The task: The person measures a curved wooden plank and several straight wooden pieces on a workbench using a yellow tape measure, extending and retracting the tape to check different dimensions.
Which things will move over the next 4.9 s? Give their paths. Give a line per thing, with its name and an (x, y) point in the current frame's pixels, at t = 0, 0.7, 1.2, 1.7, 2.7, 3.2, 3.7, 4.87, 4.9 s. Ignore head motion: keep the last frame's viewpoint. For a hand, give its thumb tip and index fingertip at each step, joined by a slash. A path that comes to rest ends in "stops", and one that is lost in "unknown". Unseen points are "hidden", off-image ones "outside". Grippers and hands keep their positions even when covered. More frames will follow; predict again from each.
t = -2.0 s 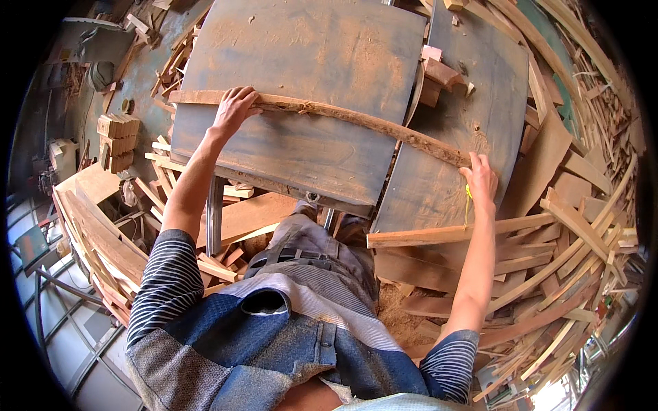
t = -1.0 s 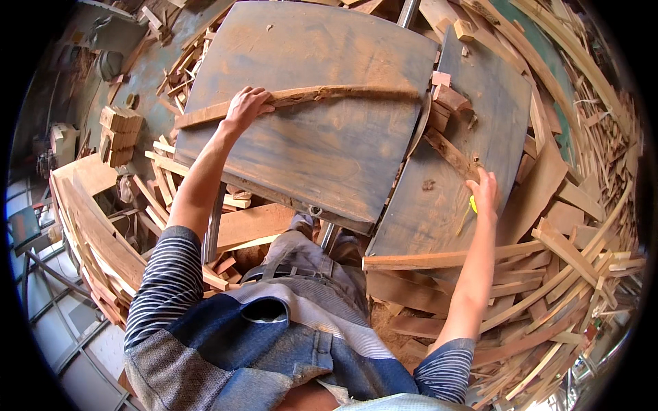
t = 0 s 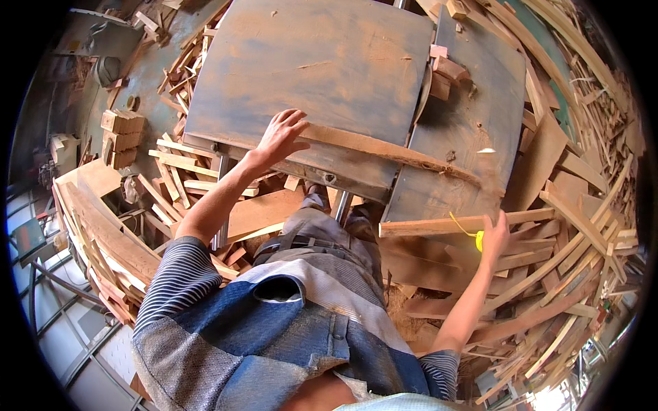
yellow tape measure: (480, 241) (486, 206) (491, 191) (493, 183) (497, 265) (364, 202) (336, 203) (423, 234) (422, 234)
bark-edged wooden plank: (396, 153) (395, 136) (399, 121) (361, 81) (334, 120) (318, 130) (283, 121) hidden hidden
short bark-covered offcuts: (500, 173) (460, 166) (465, 151) (458, 131) (521, 187) (322, 160) (275, 148) hidden hidden
grey metal sliding saw table: (314, 82) (317, 83) (320, 82) (322, 76) (297, 79) (297, 79) (297, 79) (322, 74) (323, 72)
left hand: (306, 144)/(308, 123) (322, 123)/(324, 111) (327, 109)/(327, 96) (334, 94)/(330, 85) (316, 130)/(342, 135) (312, 148)/(337, 150) (288, 149)/(301, 148) (312, 152)/(306, 139) (311, 152)/(306, 139)
right hand: (487, 216)/(500, 210) (482, 187)/(491, 171) (489, 172)/(495, 155) (491, 164)/(498, 148) (488, 236)/(495, 231) (337, 183)/(341, 184) (301, 182)/(313, 160) (442, 212)/(437, 219) (442, 212)/(437, 219)

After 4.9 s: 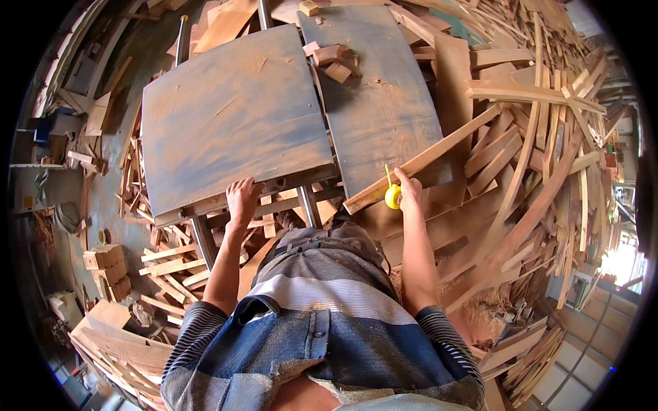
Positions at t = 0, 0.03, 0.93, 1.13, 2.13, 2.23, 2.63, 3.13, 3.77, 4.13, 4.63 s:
yellow tape measure: (394, 196) (393, 196) (378, 198) (385, 192) (433, 188) (425, 190) (408, 177) (411, 179) (429, 181) (430, 181) (405, 185)
straight wooden strip: (424, 158) (423, 159) (387, 167) (375, 175) (340, 99) (330, 138) (331, 165) (319, 173) (330, 182) (329, 184) (303, 189)
grey metal sliding saw table: (234, 121) (234, 119) (233, 125) (233, 125) (224, 137) (226, 143) (229, 154) stops
left hand: (261, 187)/(252, 180) (261, 187)/(252, 180) (310, 215)/(309, 209) (289, 228)/(283, 219) (265, 189)/(259, 184) (266, 190)/(260, 184) (276, 204)/(269, 193) (297, 193)/(285, 179) (303, 190)/(299, 184) (300, 192)/(296, 185) (282, 205)/(271, 187)
right hand: (396, 168)/(397, 178) (396, 168)/(397, 177) (383, 167)/(379, 172) (395, 162)/(390, 167) (417, 162)/(424, 140) (409, 170)/(409, 148) (392, 164)/(384, 147) (395, 164)/(386, 148) (419, 164)/(409, 148) (419, 165)/(410, 149) (395, 170)/(386, 154)

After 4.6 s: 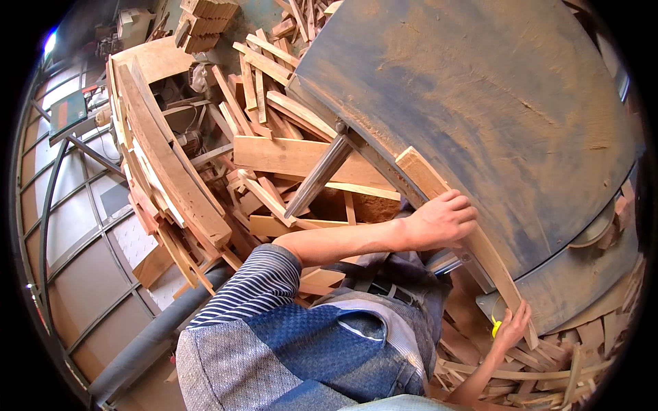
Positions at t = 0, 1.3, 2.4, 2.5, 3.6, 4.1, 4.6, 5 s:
yellow tape measure: (498, 329) (509, 333) (557, 311) (556, 312) (486, 281) (465, 277) (460, 303) (445, 324)
straight wooden strip: (476, 239) (502, 246) (553, 195) (528, 131) (444, 205) (443, 205) (449, 215) (453, 215)
short straight wooden piece: hidden hidden hidden (569, 260) (493, 203) (468, 203) stops
grey metal sliding saw table: (473, 113) (520, 97) (543, 47) (548, 45) (485, 105) (489, 110) stops
left hand: (454, 247)/(471, 225) (462, 217)/(475, 190) (522, 155)/(533, 123) (528, 152)/(540, 120) (453, 226)/(457, 219) (449, 225)/(459, 216) (447, 222)/(457, 212) (465, 328)/(473, 316)
right hand: (511, 311)/(525, 299) (525, 321)/(540, 315) (570, 297)/(582, 289) (569, 298)/(582, 291) (498, 257)/(515, 247) (477, 249)/(488, 235) (483, 280)/(498, 272) (485, 314)/(498, 299)

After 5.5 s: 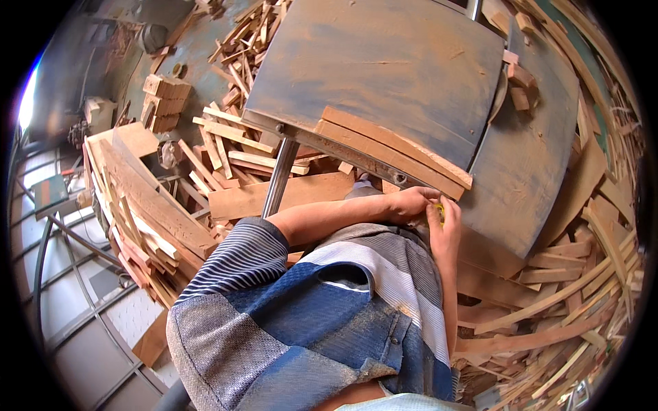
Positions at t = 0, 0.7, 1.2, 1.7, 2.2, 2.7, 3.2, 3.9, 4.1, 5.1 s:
yellow tape measure: (439, 211) (439, 217) (428, 214) (496, 213) (490, 203) (468, 215) (461, 264) (453, 238) (452, 236) (460, 228)
short straight wooden piece: (399, 144) (399, 144) (399, 144) (399, 144) (399, 144) (399, 144) (402, 144) (399, 146) (395, 149) (398, 161)
left hand: (437, 212)/(446, 205) (431, 204)/(433, 206) (428, 202)/(428, 202) (321, 110)/(316, 113) (328, 109)/(320, 111) (349, 106)/(344, 100) (390, 155)/(391, 131) (388, 157)/(391, 136) (382, 160)/(383, 141) (377, 165)/(381, 155)
right hand: (430, 208)/(446, 194) (453, 205)/(446, 198) (414, 218)/(429, 193) (491, 218)/(496, 200) (486, 207)/(490, 190) (464, 218)/(468, 202) (456, 266)/(467, 252) (454, 234)/(455, 224) (451, 231)/(455, 222) (469, 207)/(466, 209)

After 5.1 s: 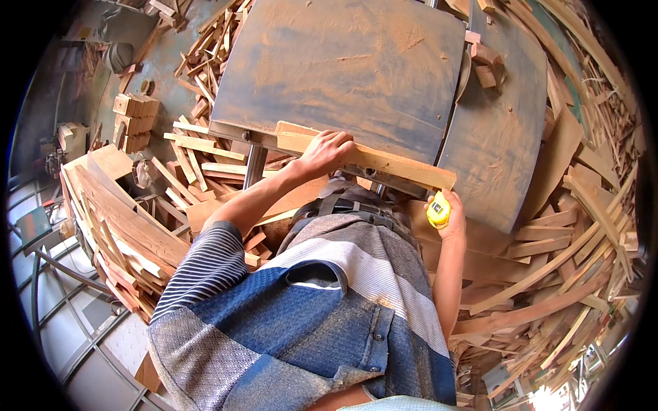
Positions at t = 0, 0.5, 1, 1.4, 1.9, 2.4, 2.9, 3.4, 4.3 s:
yellow tape measure: (439, 211) (438, 227) (441, 222) (440, 190) (459, 236) (467, 261) (525, 262) (545, 195) (450, 228)
straight wooden strip: (362, 161) (363, 167) (369, 161) (313, 52) (470, 95) (506, 238) (546, 238) stops
short straight wooden piece: (368, 152) (371, 154) (375, 143) (339, 50) (472, 119) (508, 250) (551, 221) stops
long curved wooden plank: hidden hidden hidden hidden (612, 235) (612, 235) (612, 235) (616, 231) (569, 244)
left hand: (347, 158)/(350, 147) (341, 152)/(341, 146) (338, 133)/(335, 124) (367, 110)/(358, 85) (477, 206)/(477, 180) (433, 235)/(443, 216) (431, 228)/(437, 212) (425, 218)/(426, 201) (452, 190)/(451, 173)
right hand: (445, 188)/(442, 191) (434, 208)/(443, 185) (425, 215)/(442, 173) (425, 189)/(435, 165) (438, 196)/(462, 189) (490, 245)/(491, 249) (542, 245)/(539, 248) (567, 181)/(556, 184) (463, 213)/(462, 206)

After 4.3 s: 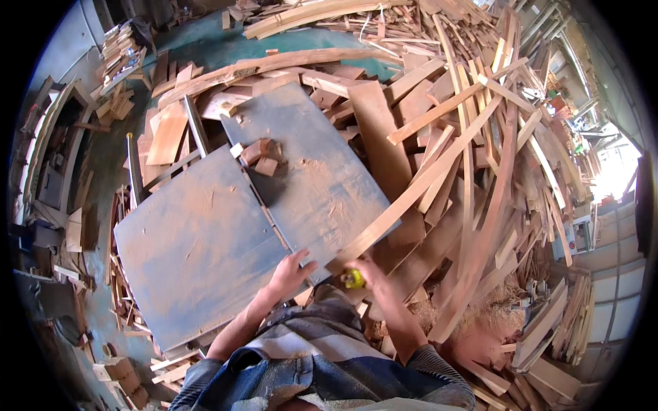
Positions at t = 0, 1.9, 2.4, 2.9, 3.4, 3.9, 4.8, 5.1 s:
yellow tape measure: (354, 278) (373, 235) (291, 291) (337, 277) (355, 265) (288, 306) (363, 279) (321, 285)
long curved wooden plank: (427, 180) (328, 244) (250, 287) (228, 299) (236, 291) (245, 285) stops
left hand: (317, 265)/(309, 254) (182, 353)/(174, 344) (252, 300)/(243, 288) (259, 294)/(249, 286) (239, 301)/(229, 291) (285, 300)/(289, 294) (146, 350)/(148, 352) (155, 343)/(158, 339)
right hand: (349, 261)/(346, 256) (366, 211)/(364, 213) (279, 271)/(275, 273) (324, 256)/(317, 261) (338, 252)/(336, 243) (276, 316)/(269, 278) (379, 253)/(381, 249) (317, 273)/(318, 270)

